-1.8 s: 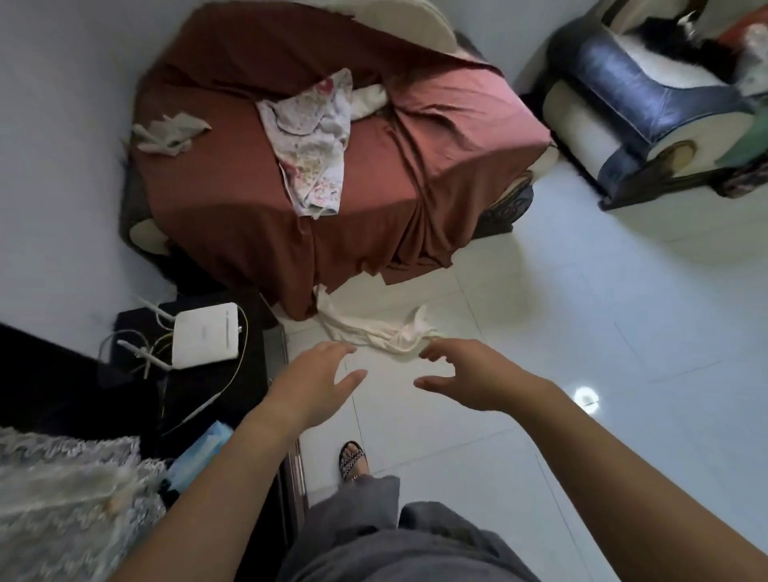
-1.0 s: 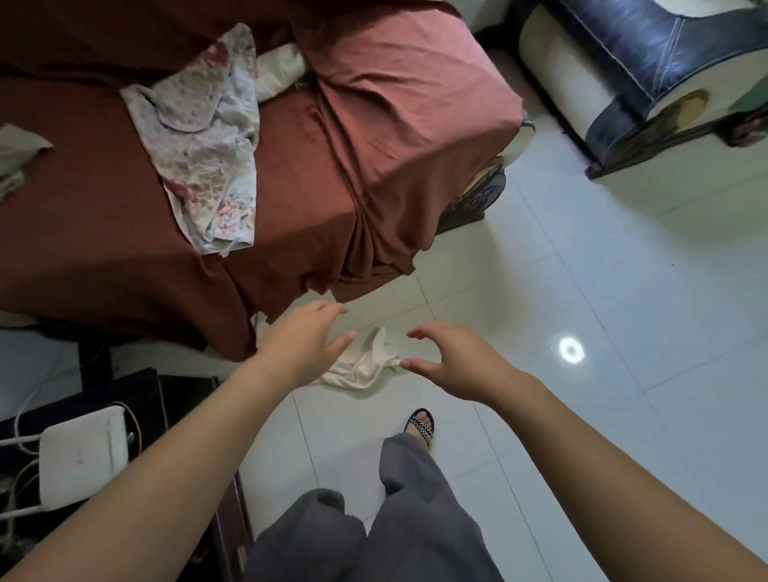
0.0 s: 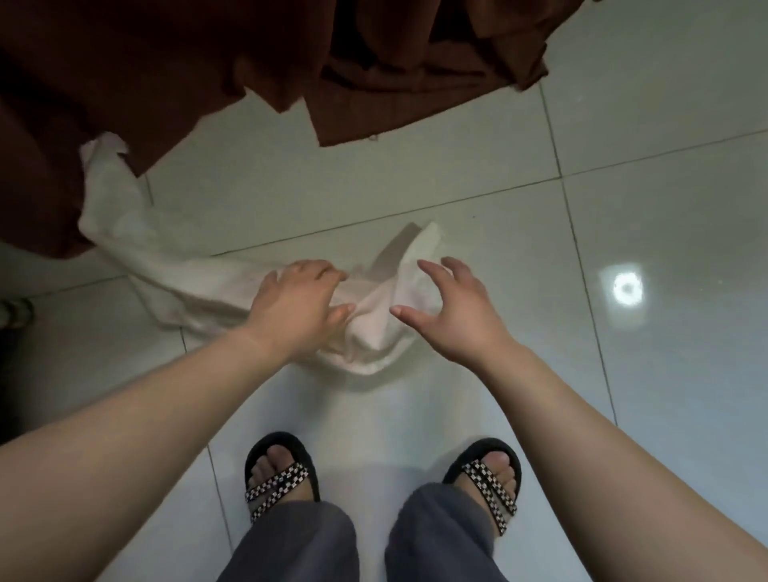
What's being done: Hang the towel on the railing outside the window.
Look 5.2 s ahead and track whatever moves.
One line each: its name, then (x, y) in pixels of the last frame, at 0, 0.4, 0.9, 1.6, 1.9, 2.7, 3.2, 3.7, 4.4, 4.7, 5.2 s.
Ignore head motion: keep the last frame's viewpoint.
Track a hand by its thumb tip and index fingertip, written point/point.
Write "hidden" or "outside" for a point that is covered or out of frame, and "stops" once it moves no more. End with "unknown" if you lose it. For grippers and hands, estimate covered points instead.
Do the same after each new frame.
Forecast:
left hand: (351, 303)/(343, 271) (335, 303)/(321, 281) unknown
right hand: (393, 305)/(421, 255) (392, 315)/(387, 280) unknown

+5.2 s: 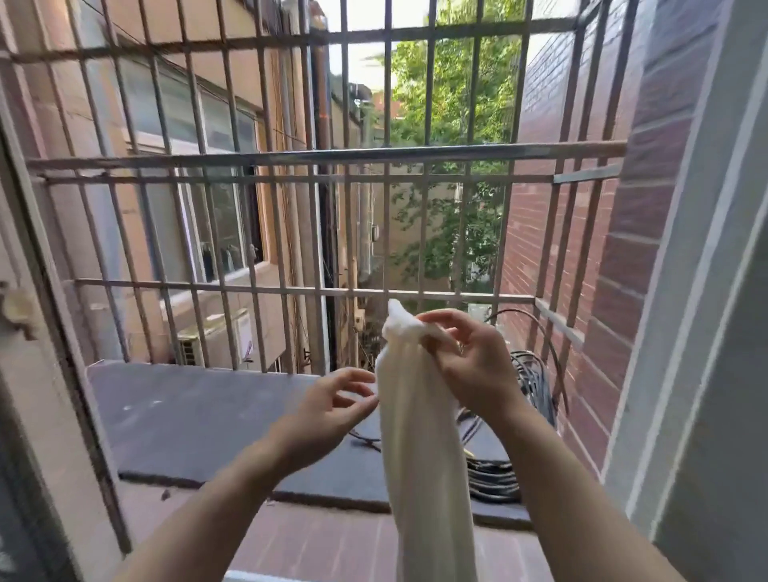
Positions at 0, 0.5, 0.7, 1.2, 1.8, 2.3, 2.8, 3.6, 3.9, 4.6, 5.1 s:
white towel: (422, 456) (366, 330) (372, 307) (386, 297) (402, 306) (377, 290) (361, 299) (371, 253) (368, 230) (388, 183) (397, 193)
left hand: (381, 393)/(382, 382) (336, 256)/(343, 251) (350, 232)/(357, 228) (379, 237)/(387, 233) (376, 248)/(393, 252) (363, 225)/(365, 228) (357, 244)/(358, 241) (358, 191)/(357, 194) (359, 138)/(357, 140) (369, 85)/(365, 85) (377, 127)/(374, 125)
right hand: (428, 336)/(417, 321) (386, 215)/(379, 197) (392, 198)/(385, 179) (407, 212)/(401, 191) (413, 222)/(409, 207) (405, 196)/(404, 192) (368, 235)/(371, 229) (435, 162)/(439, 155) (442, 123)/(448, 116) (440, 86)/(447, 82) (431, 127)/(443, 123)

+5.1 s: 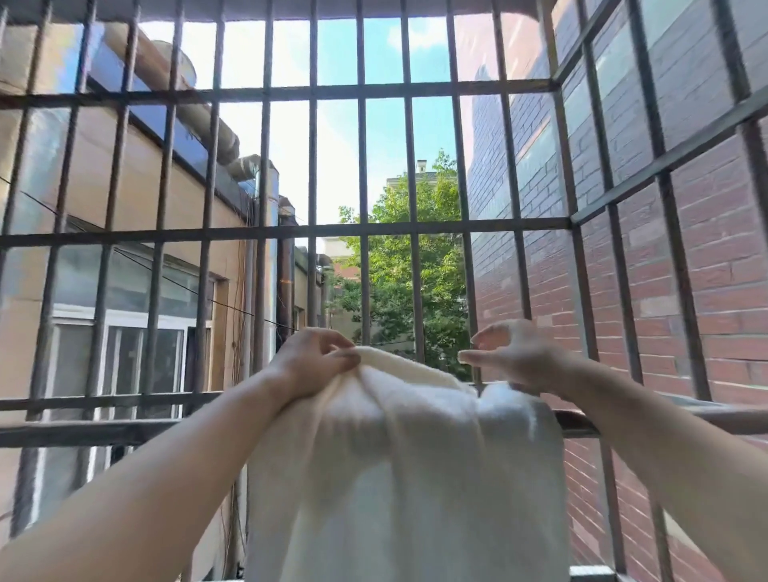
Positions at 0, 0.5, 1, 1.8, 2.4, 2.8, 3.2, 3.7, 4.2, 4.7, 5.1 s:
white towel: (408, 474) (399, 525) (413, 531) (419, 524) outside (418, 540) (418, 561) outside outside outside outside
left hand: (364, 354)/(359, 352) (361, 371)/(360, 368) (349, 414)/(346, 398) (363, 386)/(366, 378) (346, 444)/(347, 421) (334, 379)/(333, 370) (409, 422)/(404, 412) (413, 426)/(402, 414) (416, 425)/(398, 420) (491, 435)/(466, 418) (488, 432)/(466, 418)
right hand: (457, 358)/(468, 346) (425, 416)/(430, 404) (442, 377)/(442, 374) (450, 390)/(447, 376) (452, 461)/(453, 420) (445, 372)/(443, 367) (451, 401)/(451, 391) (502, 464)/(484, 398) (530, 449)/(518, 412) (551, 422)/(547, 412) (531, 435)/(519, 388)

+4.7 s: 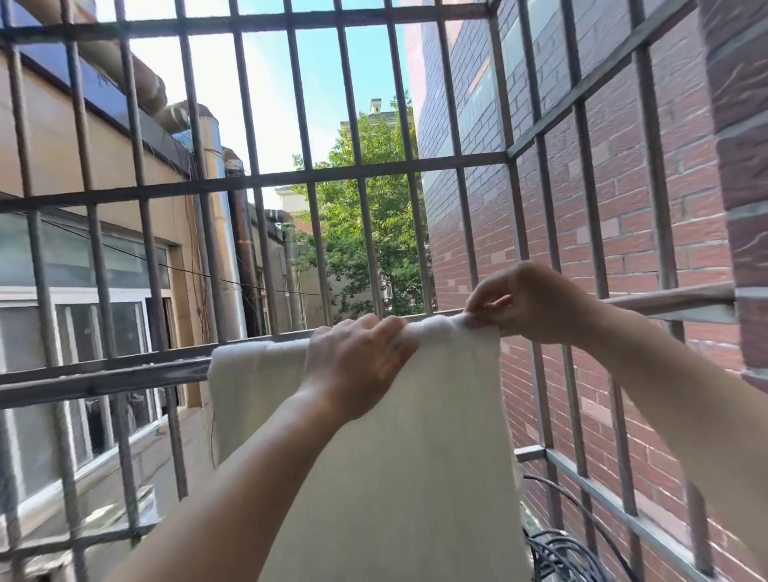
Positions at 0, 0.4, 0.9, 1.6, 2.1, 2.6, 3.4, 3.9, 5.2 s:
white towel: (384, 456) (380, 454) (367, 461) (360, 462) (362, 467) (362, 462) (373, 463) (371, 486) outside
left hand: (417, 338)/(402, 331) (415, 336)/(401, 331) (303, 349)/(305, 341) (215, 337)/(223, 333) (272, 351)/(273, 351) (269, 356)/(269, 344) (310, 342)/(310, 348) (307, 352)/(306, 342) outside
right hand: (465, 323)/(463, 316) (448, 334)/(441, 301) (376, 355)/(376, 314) (287, 348)/(299, 340) (333, 355)/(348, 339) (403, 335)/(405, 326) (389, 331)/(398, 327) (394, 354)/(395, 326) outside

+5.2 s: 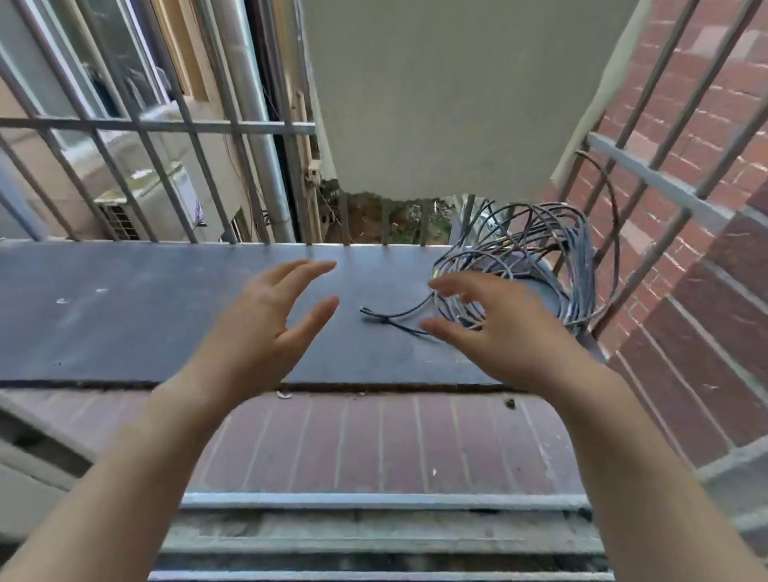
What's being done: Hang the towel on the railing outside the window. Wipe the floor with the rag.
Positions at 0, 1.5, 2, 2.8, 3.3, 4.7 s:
right hand: (420, 319)/(424, 280) outside unknown

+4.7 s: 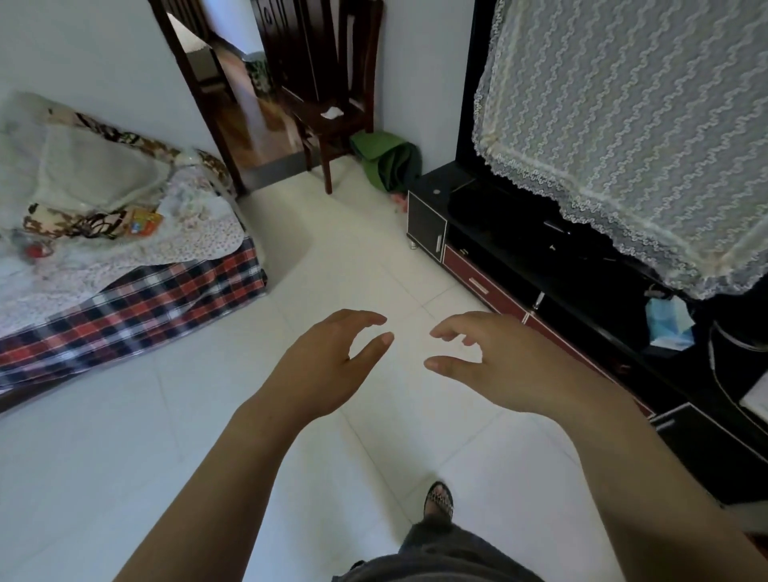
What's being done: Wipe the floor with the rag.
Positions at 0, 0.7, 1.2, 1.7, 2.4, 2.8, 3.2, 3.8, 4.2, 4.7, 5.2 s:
small white patterned rag: (332, 113) (332, 113) (332, 113) (332, 113) (332, 113) (332, 113) (332, 113) (332, 113) (332, 113) (331, 91) (323, 24)
left hand: (391, 331)/(392, 311) (354, 134)/(355, 136) (323, 71)/(324, 87) (309, 38)/(308, 50) (287, 32)/(290, 40) (303, 23)/(306, 32) (312, 33)/(318, 37) (319, 56)/(326, 60) (326, 85)/(331, 90) (324, 74)/(329, 80) (324, 13)/(332, 18)
right hand: (424, 358)/(424, 329) (362, 138)/(364, 136) (341, 94)/(346, 95) (320, 43)/(330, 49) (294, 30)/(303, 36) (310, 24)/(317, 28) (318, 32)/(328, 37) (323, 64)/(332, 70) (327, 95)/(339, 94) (331, 89)/(339, 89) (325, 20)/(331, 14)

